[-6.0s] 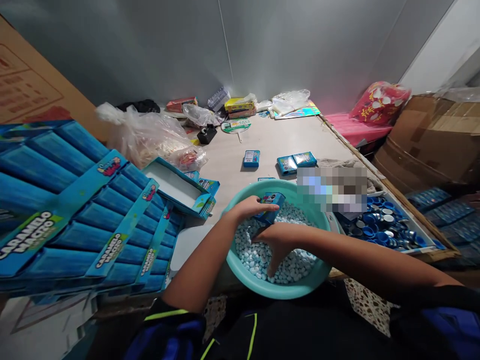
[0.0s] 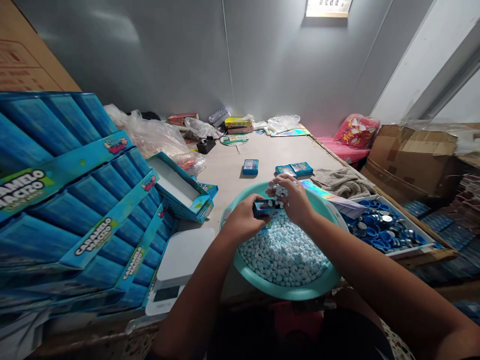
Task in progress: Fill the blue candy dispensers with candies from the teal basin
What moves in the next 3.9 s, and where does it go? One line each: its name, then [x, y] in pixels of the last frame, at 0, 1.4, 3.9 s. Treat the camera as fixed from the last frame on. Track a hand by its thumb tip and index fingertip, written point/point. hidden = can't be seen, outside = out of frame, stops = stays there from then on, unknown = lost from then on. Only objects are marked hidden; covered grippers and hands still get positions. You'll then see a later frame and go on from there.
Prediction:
right hand: [275, 178]/[277, 182] [277, 176]/[269, 186] [256, 257]/[246, 245]

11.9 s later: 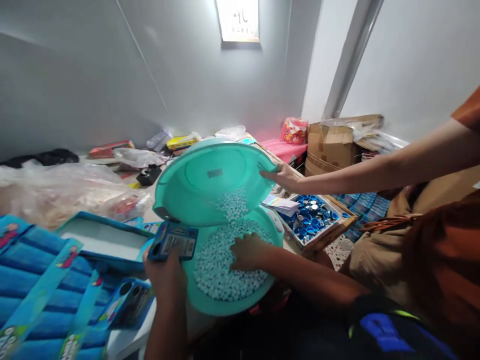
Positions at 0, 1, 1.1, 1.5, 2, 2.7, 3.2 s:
blue candy dispenser: hidden [183, 240] [184, 238] [191, 238] [194, 237] stops
right hand: [230, 270]/[235, 254] [236, 255]/[236, 251] [235, 255]/[235, 251] [238, 257]/[239, 251] [242, 253]/[239, 254] [244, 238]/[233, 241] [247, 219]/[243, 215]

